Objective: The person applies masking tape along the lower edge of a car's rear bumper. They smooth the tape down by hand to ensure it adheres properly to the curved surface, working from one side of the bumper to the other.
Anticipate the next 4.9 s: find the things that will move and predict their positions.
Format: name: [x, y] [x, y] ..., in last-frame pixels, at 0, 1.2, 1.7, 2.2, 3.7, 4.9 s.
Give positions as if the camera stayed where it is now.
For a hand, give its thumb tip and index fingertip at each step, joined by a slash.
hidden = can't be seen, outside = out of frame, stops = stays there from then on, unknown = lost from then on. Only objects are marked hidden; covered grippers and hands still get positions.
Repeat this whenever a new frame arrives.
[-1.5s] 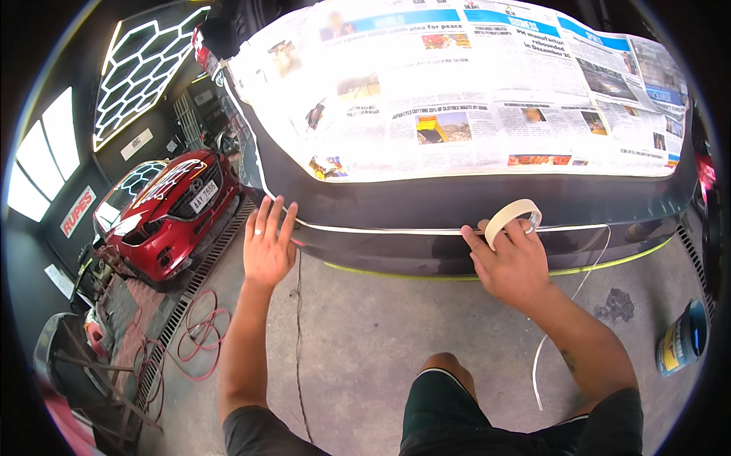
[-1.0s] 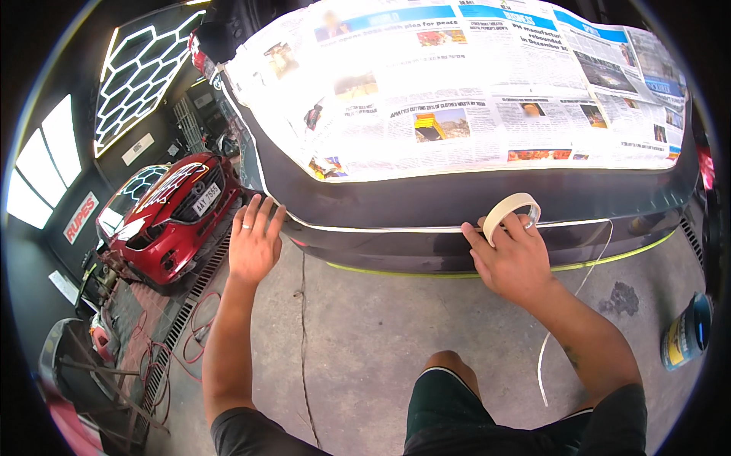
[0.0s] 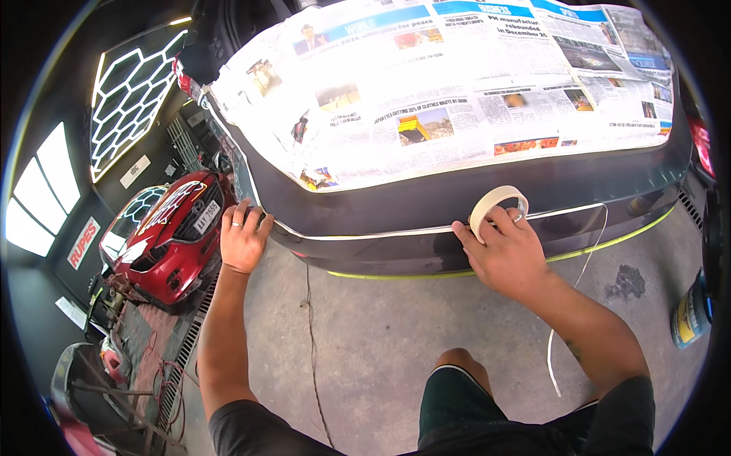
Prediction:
roll of masking tape: [499, 212] [688, 222] [686, 170] [685, 164] [690, 172] [684, 168]
long strip of masking tape: [417, 231] [615, 214] [631, 201] [629, 196] [638, 197] [652, 191]
left hand: [265, 227]/[267, 217] [586, 210]/[588, 201] [583, 214]/[585, 201] [577, 212]/[571, 203] [594, 210]/[593, 200] [639, 198]/[640, 187]
right hand: [473, 249]/[459, 225] [666, 239]/[666, 233] [678, 196]/[675, 188] [676, 183]/[679, 186] [675, 191]/[678, 190] [671, 191]/[675, 186]

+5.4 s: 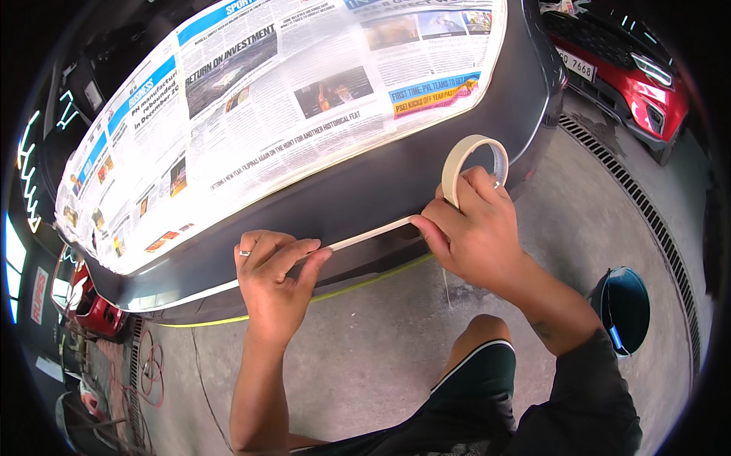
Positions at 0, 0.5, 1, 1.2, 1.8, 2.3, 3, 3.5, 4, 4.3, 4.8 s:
roll of masking tape: [475, 169] [468, 167] [505, 165] [517, 176] [541, 178] [523, 151] [520, 152] [546, 170] [550, 134] [545, 133] [563, 153]
long strip of masking tape: [354, 239] [374, 230] [404, 215] [410, 213] [419, 223] [423, 208] [436, 202] [460, 189] [475, 183] [479, 178] [488, 171]
left hand: [326, 254]/[315, 246] [357, 244]/[349, 232] [390, 229]/[387, 216] [392, 226]/[389, 215] [389, 226]/[386, 216] [397, 221]/[391, 213] [415, 212]/[410, 208] [446, 198]/[443, 195] [456, 190]/[451, 187] [464, 187]/[461, 184] [475, 180]/[474, 177]
right hand: [422, 226]/[436, 216] [418, 225]/[433, 215] [447, 217]/[465, 210] [463, 225]/[476, 210] [490, 234]/[499, 220] [476, 193]/[483, 186] [473, 191]/[482, 183] [498, 204]/[509, 193] [508, 173]/[516, 163] [503, 173]/[511, 161] [522, 182]/[527, 171]

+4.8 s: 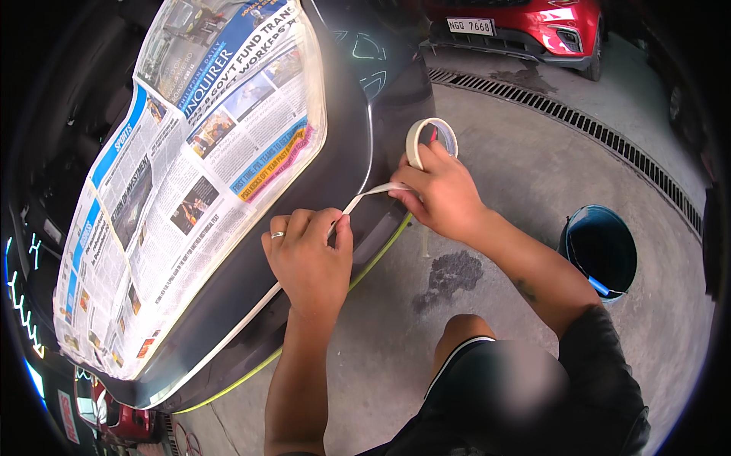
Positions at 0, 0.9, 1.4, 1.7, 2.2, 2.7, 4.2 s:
roll of masking tape: [432, 144] [424, 105] [426, 101] [428, 106] [428, 180] [391, 197] [608, 276]
long strip of masking tape: [352, 205] [363, 184] [364, 183] [361, 185] [323, 241] [313, 262] [308, 249]
blue bucket with yellow label: [598, 252] [598, 252] [598, 252] [598, 252] [598, 252] [598, 252] [587, 265]
left hand: [341, 221]/[336, 220] [351, 207]/[349, 199] [352, 205]/[351, 199] [352, 202]/[350, 190] [301, 273]/[288, 263] [296, 291]/[294, 286] [237, 334]/[213, 313]
right hand: [398, 196]/[397, 184] [382, 155]/[391, 151] [385, 153]/[397, 151] [387, 161]/[398, 150] [388, 230]/[365, 205] [352, 240]/[334, 233] [575, 293]/[590, 273]

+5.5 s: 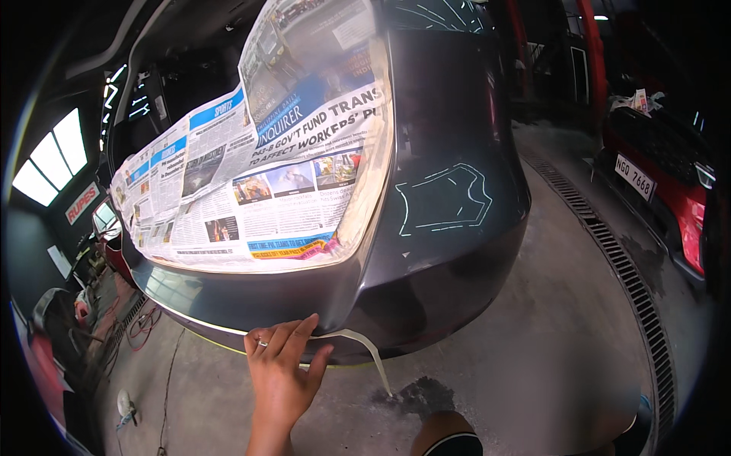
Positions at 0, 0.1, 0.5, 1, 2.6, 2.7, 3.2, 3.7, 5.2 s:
roll of masking tape: hidden hidden [596, 384] [486, 348] [460, 243] [464, 245] [437, 221] [444, 232] [444, 184]
long strip of masking tape: [326, 335] [315, 339] [334, 334] [347, 331] [352, 318] [355, 315] [354, 315] [362, 307] [375, 280]
blue bucket with yellow label: [635, 424] [638, 422] outside outside outside outside hidden hidden hidden
left hand: [327, 352]/[312, 318] [318, 355]/[302, 325] [334, 352]/[322, 328] [329, 337]/[324, 334] [346, 326]/[339, 323] [347, 324]/[340, 324] [348, 326]/[341, 328] [354, 318]/[349, 322] [373, 295]/[365, 297]
right hand: [610, 408]/[622, 405] [607, 403]/[627, 399] [562, 368]/[578, 355] [417, 346]/[419, 345] [388, 299]/[407, 293] [388, 298]/[402, 292] [390, 287]/[386, 277] [400, 291]/[393, 278] [388, 248]/[398, 243]

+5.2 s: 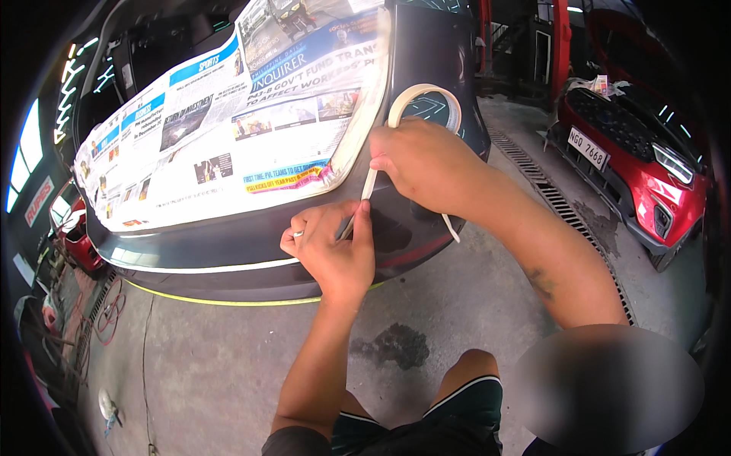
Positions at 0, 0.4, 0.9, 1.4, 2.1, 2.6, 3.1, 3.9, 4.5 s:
roll of masking tape: [425, 113] [431, 101] [434, 59] [429, 62] [462, 54] [448, 40] [431, 35] [427, 30] [453, 37]
long strip of masking tape: [368, 190] [368, 186] [383, 142] [385, 140] [391, 130] [385, 192] [391, 186] [382, 184] [401, 163]
left hand: [364, 207]/[357, 208] [366, 208]/[356, 210] [373, 175]/[364, 175] [368, 175]/[362, 176] [369, 173]/[362, 173] [393, 106]/[378, 107] [386, 107]/[378, 109] [386, 105]/[375, 103] [390, 73]/[379, 78]
right hand: [380, 161]/[387, 158] [386, 155]/[394, 144] [389, 112]/[398, 106] [389, 112]/[395, 105] [403, 85]/[403, 77] [400, 77]/[400, 72] [399, 74]/[396, 72] [394, 73]/[390, 65] [396, 59]/[398, 58]

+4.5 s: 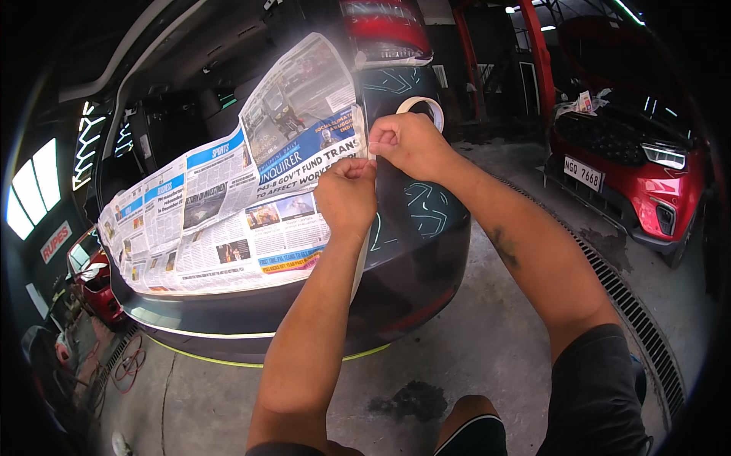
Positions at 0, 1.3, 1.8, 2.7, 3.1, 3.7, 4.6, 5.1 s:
roll of masking tape: [420, 117] [431, 117] [428, 118] [467, 117] [428, 108] [440, 122] [409, 172] [439, 168]
long strip of masking tape: [362, 262] [253, 327] [375, 266] [241, 345] stops
left hand: [372, 162]/[364, 167] [370, 145]/[363, 145] [366, 145]/[362, 145] [342, 181]/[319, 166] [385, 193]/[361, 178] [413, 206]/[376, 174] [369, 254]/[350, 235] [369, 275]/[345, 248]
right hand: [375, 149]/[377, 147] [380, 143]/[379, 136] [378, 144]/[377, 137] [414, 129]/[406, 113] [404, 144]/[373, 142] [424, 153]/[374, 150] [392, 207]/[369, 206] [409, 206]/[375, 203]

